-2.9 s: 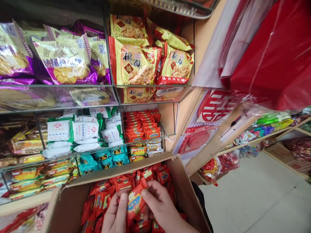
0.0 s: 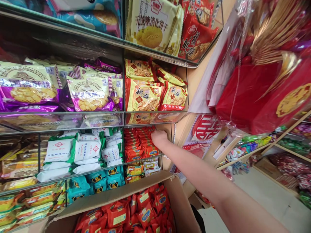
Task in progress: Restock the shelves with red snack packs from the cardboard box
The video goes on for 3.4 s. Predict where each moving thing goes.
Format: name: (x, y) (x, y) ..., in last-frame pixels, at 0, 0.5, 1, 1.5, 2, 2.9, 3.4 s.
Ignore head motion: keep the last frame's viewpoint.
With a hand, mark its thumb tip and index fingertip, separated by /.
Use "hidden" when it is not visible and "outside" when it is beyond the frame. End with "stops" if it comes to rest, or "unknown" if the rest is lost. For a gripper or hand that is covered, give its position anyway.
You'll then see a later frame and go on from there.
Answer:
red snack pack: (152, 131) (152, 130) (161, 139) stops
red snack pack: hidden hidden hidden hidden (137, 222) outside (145, 224)
right hand: (150, 139)/(152, 136) (155, 137)/(154, 137) (175, 224)/outside (142, 231)/(139, 223) (140, 221)/(140, 212) (149, 206)/(150, 219) (157, 204)/(158, 217)

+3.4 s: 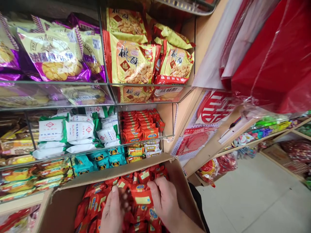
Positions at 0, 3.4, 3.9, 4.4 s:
red snack pack: (142, 197) (157, 123) (160, 124) (160, 124)
right hand: (150, 184)/(151, 194) (152, 134)/(152, 127) (139, 229)/(132, 217) outside/(137, 216)

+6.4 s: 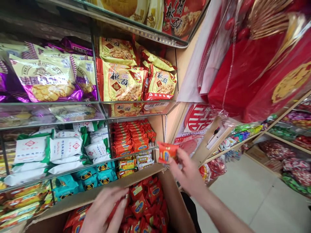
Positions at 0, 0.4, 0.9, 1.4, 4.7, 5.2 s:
red snack pack: (167, 153) (177, 147) (145, 123) hidden hidden hidden
left hand: (127, 196)/(133, 183) (160, 138)/(157, 132) (152, 142)/(150, 136) (153, 141)/(150, 133) (140, 145)/(139, 135) (139, 146)/(136, 136)
right hand: (169, 162)/(167, 151) (180, 152)/(180, 143) (149, 128)/(146, 124) (146, 129)/(148, 127) unknown

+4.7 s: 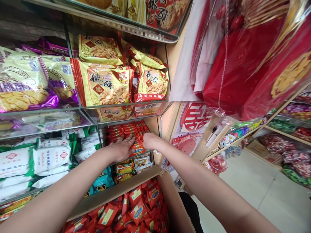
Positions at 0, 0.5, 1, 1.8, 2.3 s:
left hand: (135, 149)/(135, 138) (134, 150)/(132, 139) (139, 149)/(132, 139) (142, 153)/(145, 140) (117, 232)/(117, 212)

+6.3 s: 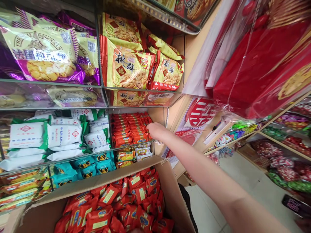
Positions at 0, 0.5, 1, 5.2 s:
right hand: (152, 132)/(149, 132) (133, 223)/(131, 207) (143, 226)/(139, 221) (147, 198)/(142, 200)

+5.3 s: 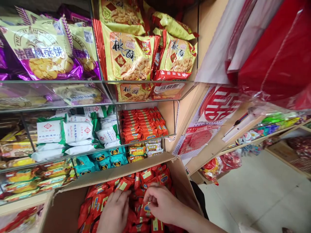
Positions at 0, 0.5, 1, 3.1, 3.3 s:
red snack pack: hidden hidden (140, 195) (141, 213) (143, 204)
left hand: (126, 197)/(131, 191) (124, 190)/(127, 182) (130, 184)/(131, 185) unknown
right hand: (152, 203)/(143, 202) (138, 200)/(137, 198) (150, 175)/(154, 188) (154, 198)/(156, 208) (154, 186)/(152, 195)

